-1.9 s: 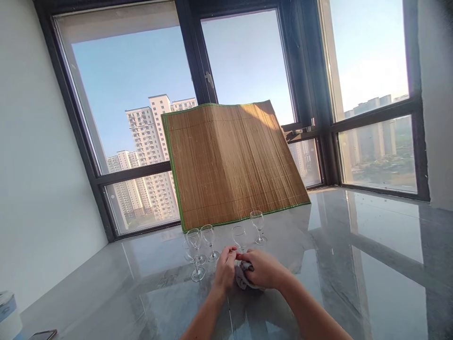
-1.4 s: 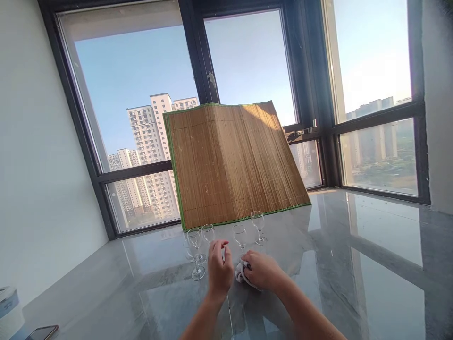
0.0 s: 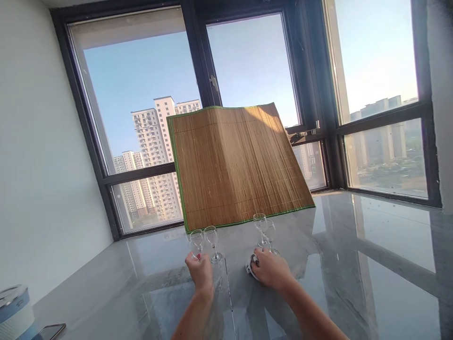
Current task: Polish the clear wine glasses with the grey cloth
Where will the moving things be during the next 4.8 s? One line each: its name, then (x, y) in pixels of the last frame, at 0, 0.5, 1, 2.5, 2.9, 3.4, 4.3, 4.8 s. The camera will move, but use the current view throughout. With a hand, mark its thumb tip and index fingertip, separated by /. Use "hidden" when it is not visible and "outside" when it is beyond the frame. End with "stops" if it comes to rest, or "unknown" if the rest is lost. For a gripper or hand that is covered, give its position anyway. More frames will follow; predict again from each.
grey cloth: (253, 267) (248, 270) (247, 255) (245, 250) (246, 258) (242, 253) (250, 246) (252, 245)
clear wine glass: (198, 251) (214, 247) (227, 249) (225, 248) (228, 252) (234, 252) (233, 250) (236, 260)
left hand: (206, 252)/(194, 249) (222, 254)/(215, 244) (237, 256)/(228, 244) (225, 249)/(217, 243) (228, 252)/(221, 242) (235, 265)/(240, 251) (237, 254)/(231, 243) (240, 261)/(236, 254)
right hand: (255, 262)/(256, 260) (253, 280)/(246, 257) (251, 264)/(244, 236) (250, 255)/(246, 229) (249, 267)/(244, 240) (250, 257)/(241, 234) (254, 251)/(249, 229) (255, 250)/(251, 229)

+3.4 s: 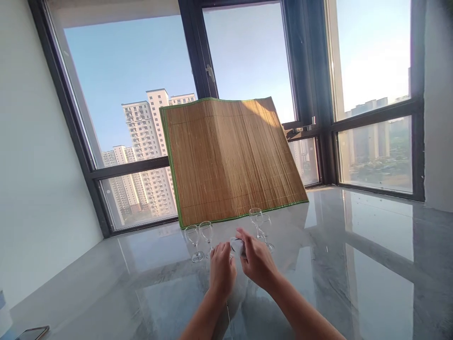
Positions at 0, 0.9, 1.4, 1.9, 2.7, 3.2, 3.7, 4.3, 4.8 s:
grey cloth: (239, 247) (247, 241) (248, 240) (256, 234) (288, 229) (290, 231) (288, 231) (290, 232) (286, 249)
clear wine glass: (230, 246) (229, 245) (232, 255) (234, 247) (240, 236) stops
clear wine glass: (207, 237) (207, 237) (207, 237) (207, 237) (207, 237) (207, 239) (217, 247) (232, 260) (235, 258)
left hand: (230, 260)/(236, 245) (233, 249)/(227, 238) (236, 255)/(231, 249) (241, 262)/(241, 264) (249, 271)/(249, 258) (207, 248)/(205, 246) unknown
right hand: (246, 252)/(237, 229) (250, 246)/(246, 223) (251, 244)/(247, 223) (258, 238)/(260, 218) (287, 231)/(295, 221) (287, 232)/(296, 223) (286, 233)/(294, 223) (288, 233)/(297, 225) (284, 251)/(288, 236)

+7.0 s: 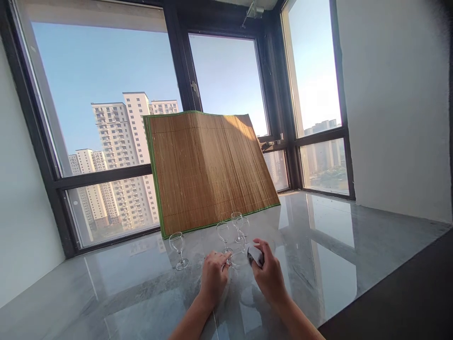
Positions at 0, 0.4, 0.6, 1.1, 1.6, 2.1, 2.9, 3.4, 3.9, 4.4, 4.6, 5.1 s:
grey cloth: (256, 256) (261, 253) (260, 252) (257, 253) (256, 253) (257, 254) (256, 255) (246, 264) (254, 258) (264, 254) (268, 251) (262, 252)
clear wine glass: (178, 250) (178, 250) (178, 250) (178, 250) (178, 250) (178, 250) (203, 243) (230, 262) (236, 255) (239, 255) (238, 256) (236, 264)
clear wine glass: (236, 258) (232, 253) (228, 249) (230, 255) (230, 249) (230, 244) stops
left hand: (228, 263)/(235, 256) (225, 255)/(227, 253) (229, 254)/(230, 256) (233, 264)/(233, 263) (234, 266)/(232, 251) (209, 249)/(210, 244) (206, 248)/(204, 241) (224, 269)/(228, 261) (228, 267)/(233, 252) (239, 268)/(240, 259) (245, 266)/(242, 258) (244, 276)/(240, 261)
right hand: (256, 259)/(254, 241) (260, 254)/(263, 238) (260, 254)/(262, 238) (258, 255)/(258, 239) (257, 256)/(256, 241) (256, 256)/(256, 242) (255, 258)/(255, 241) (247, 270)/(245, 243) (256, 264)/(251, 244) (263, 249)/(264, 237) (266, 249)/(271, 237) (263, 252)/(264, 239)

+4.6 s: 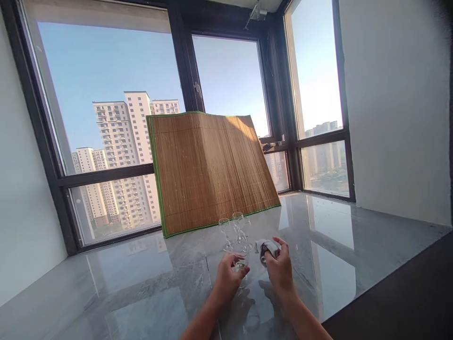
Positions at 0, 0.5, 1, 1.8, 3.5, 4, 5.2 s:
clear wine glass: (226, 234) (226, 234) (226, 234) (226, 234) (198, 242) (180, 248) (175, 246)
clear wine glass: (231, 242) (231, 242) (231, 242) (231, 242) (194, 246) (177, 253) (171, 256)
left hand: (247, 266)/(244, 258) (245, 275)/(242, 261) (244, 276)/(240, 263) (239, 272)/(240, 267) (198, 235)/(193, 234) (178, 244)/(172, 243) (165, 249)/(168, 242)

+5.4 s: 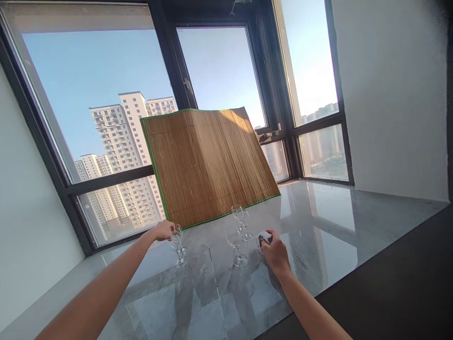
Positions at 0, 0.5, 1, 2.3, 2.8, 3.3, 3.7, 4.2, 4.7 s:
clear wine glass: (236, 247) (236, 247) (237, 247) (169, 267) stops
clear wine glass: (243, 226) (243, 226) (243, 226) (243, 226) (243, 226) (243, 226) (243, 226) (243, 224) (224, 233)
clear wine glass: (239, 219) (239, 219) (239, 219) (239, 219) (239, 219) (239, 219) (239, 219) (239, 217) (219, 227)
left hand: (170, 241)/(173, 235) (169, 240)/(174, 233) (238, 240)/(236, 221) (207, 235)/(202, 221) (252, 210)/(234, 199) (244, 228)/(231, 219) (253, 237)/(246, 229) (250, 230)/(249, 227) (229, 241)/(229, 239)

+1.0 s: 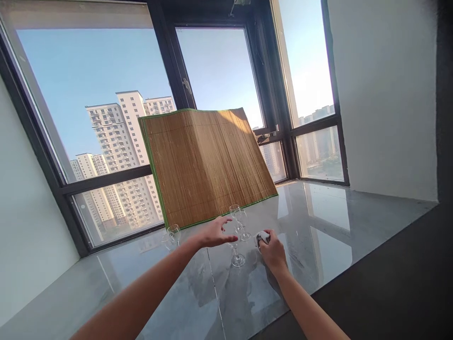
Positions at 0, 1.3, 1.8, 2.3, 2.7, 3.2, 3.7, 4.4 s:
clear wine glass: (234, 246) (166, 268) stops
clear wine glass: (241, 225) (241, 225) (241, 225) (241, 225) (241, 225) (240, 224) (221, 233) (193, 239)
clear wine glass: (236, 218) (236, 218) (236, 218) (236, 218) (236, 218) (237, 217) (216, 227) (189, 235)
left hand: (235, 240)/(233, 221) (204, 235)/(199, 221) (249, 210)/(231, 199) (242, 228)/(228, 219) (251, 237)/(243, 228) (247, 230)/(246, 227) (226, 240)/(226, 238) (201, 249)/(201, 247)

